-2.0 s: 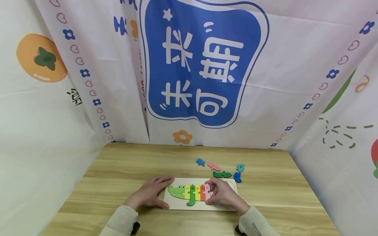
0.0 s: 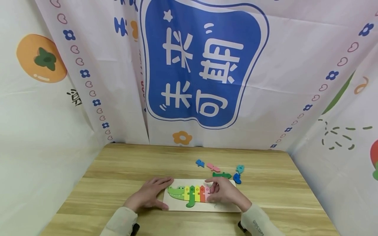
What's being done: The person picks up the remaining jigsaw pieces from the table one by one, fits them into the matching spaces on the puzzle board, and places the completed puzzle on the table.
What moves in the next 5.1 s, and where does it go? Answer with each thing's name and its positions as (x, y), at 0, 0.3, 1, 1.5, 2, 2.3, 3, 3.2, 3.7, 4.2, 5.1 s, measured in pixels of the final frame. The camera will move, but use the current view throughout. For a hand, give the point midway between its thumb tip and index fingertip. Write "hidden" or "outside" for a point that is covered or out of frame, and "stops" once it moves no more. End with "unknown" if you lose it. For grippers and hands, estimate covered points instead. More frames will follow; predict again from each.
pink puzzle piece: (214, 168) (214, 168) (212, 167) (214, 164) (215, 162) (220, 162) stops
right hand: (201, 189) (208, 166) (208, 168) (210, 166) (211, 160) (210, 160) (210, 160) (210, 160) (209, 159) (211, 159) (212, 161)

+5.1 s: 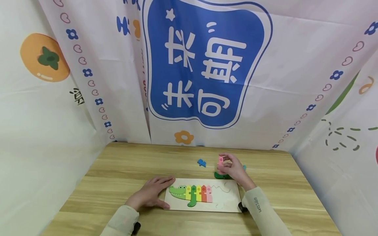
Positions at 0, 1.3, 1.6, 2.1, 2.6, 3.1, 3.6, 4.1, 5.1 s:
pink puzzle piece: (221, 163) (220, 165) (220, 166) (217, 178) (214, 189) (214, 192) stops
right hand: (213, 161) (213, 162) (213, 163) (210, 177) (207, 187) (206, 191) stops

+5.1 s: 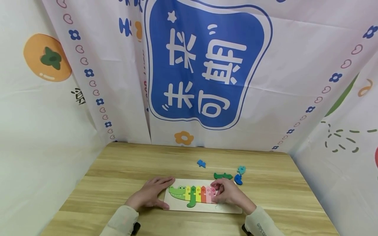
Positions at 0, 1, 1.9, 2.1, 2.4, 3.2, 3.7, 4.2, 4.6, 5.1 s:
dark green crocodile leg puzzle piece: (223, 176) (223, 176) (222, 175) (223, 172) (224, 168) (224, 169) (222, 169) stops
right hand: (206, 193) (219, 172) (217, 176) (218, 173) (218, 169) (219, 163) (217, 166) (215, 165) (216, 165) (216, 161)

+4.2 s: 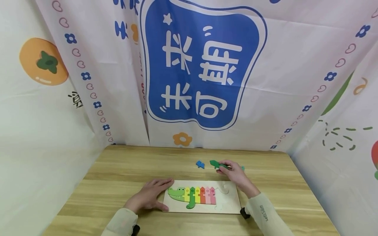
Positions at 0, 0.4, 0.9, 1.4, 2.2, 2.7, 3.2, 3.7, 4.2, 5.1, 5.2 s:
dark green crocodile leg puzzle piece: (220, 166) (220, 166) (220, 167) (220, 166) (218, 170) (219, 187) (219, 196) stops
right hand: (214, 165) (214, 165) (214, 162) (212, 166) (210, 169) (210, 186) (209, 196) stops

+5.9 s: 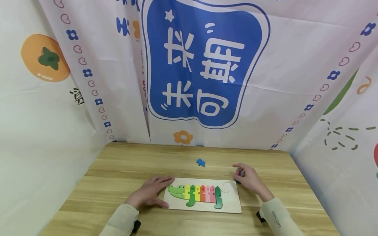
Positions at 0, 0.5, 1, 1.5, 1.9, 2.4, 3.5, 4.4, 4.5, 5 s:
turquoise puzzle piece: (240, 170) (240, 170) (240, 168) (240, 168) (239, 169) (240, 168) (239, 166) (233, 165) (233, 165) (238, 165)
right hand: (227, 170) (236, 166) (235, 167) (233, 167) (232, 168) (232, 167) (233, 163) (228, 162) (228, 162) (233, 163)

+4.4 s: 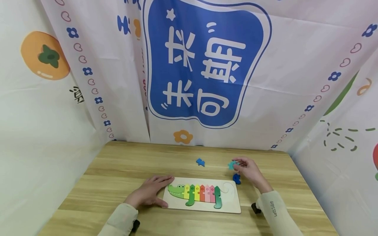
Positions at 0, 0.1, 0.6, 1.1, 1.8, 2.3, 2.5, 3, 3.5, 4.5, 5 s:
turquoise puzzle piece: (233, 165) (233, 165) (238, 166) (242, 168) (243, 170) (243, 170) (243, 170) (243, 170) (243, 170) hidden hidden
small sky blue puzzle piece: (200, 162) (200, 162) (200, 162) (200, 162) (200, 162) (200, 162) (202, 164) (219, 165) (219, 166) (223, 160) (226, 156)
right hand: (228, 162) (228, 162) (233, 163) (238, 167) (230, 159) (197, 163) (196, 166) (214, 168) (213, 166) (216, 159) (219, 154)

